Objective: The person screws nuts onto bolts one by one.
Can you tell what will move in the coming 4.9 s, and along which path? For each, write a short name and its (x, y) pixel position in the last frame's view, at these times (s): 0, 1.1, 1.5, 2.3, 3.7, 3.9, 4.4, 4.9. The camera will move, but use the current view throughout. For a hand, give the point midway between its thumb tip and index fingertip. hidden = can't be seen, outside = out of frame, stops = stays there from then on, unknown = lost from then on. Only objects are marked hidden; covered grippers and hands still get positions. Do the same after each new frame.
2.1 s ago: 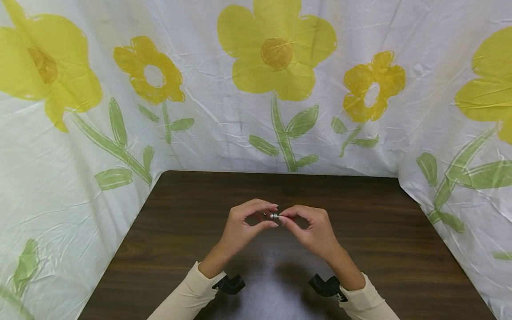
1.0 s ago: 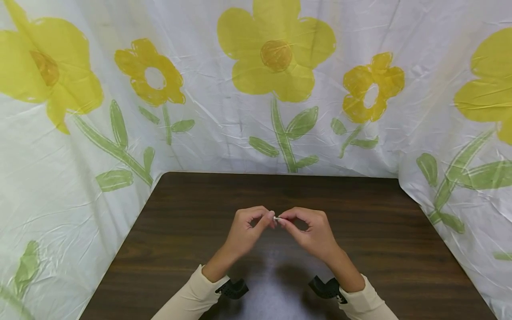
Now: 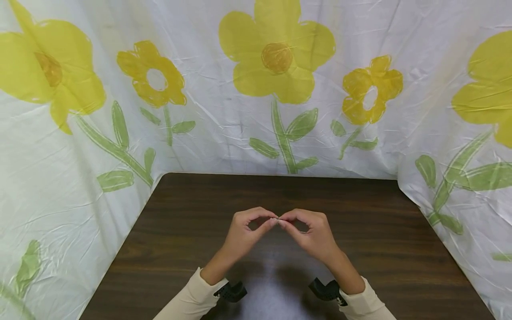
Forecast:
silver bolt: (278, 219) (275, 220) (277, 219) (275, 220) (252, 234) (250, 237) (249, 243) (248, 246)
small silver nut: hidden (272, 220) (272, 220) (273, 220) (249, 234) (248, 237) (247, 243) (247, 246)
left hand: (273, 221) (272, 222) (271, 220) (273, 222) (248, 234) (246, 236) (245, 242) (244, 245)
right hand: (276, 223) (275, 223) (276, 223) (276, 224) (251, 236) (249, 239) (247, 244) (247, 248)

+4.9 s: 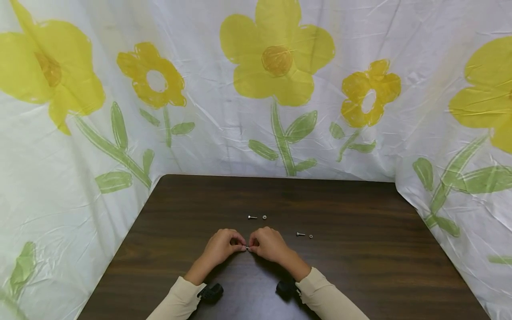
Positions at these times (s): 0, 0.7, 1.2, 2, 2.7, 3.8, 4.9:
left hand: (243, 247) (243, 243) (242, 224) (246, 216) stops
right hand: (246, 250) (248, 245) (259, 227) (261, 217) stops

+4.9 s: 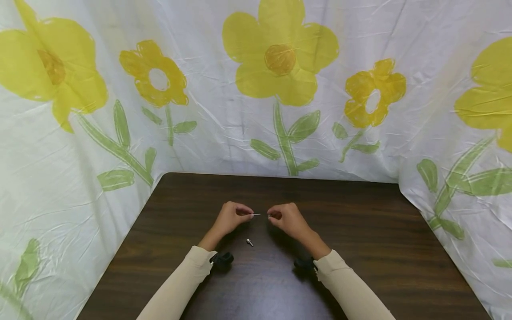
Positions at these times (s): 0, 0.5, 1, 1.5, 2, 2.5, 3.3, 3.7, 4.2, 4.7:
silver bolt: (256, 214) (266, 215) (267, 216) (269, 216) (271, 218) stops
small silver nut: (269, 214) (271, 215) (272, 216) (274, 217) (275, 217) (276, 217) stops
left hand: (250, 215) (259, 216) (262, 217) (262, 218) (264, 220) (264, 220) (264, 219) (264, 220) (265, 221) (268, 222)
right hand: (265, 216) (266, 217) (267, 217) (268, 218) (271, 219) (272, 219) (273, 221) (273, 221) (274, 222) (279, 224)

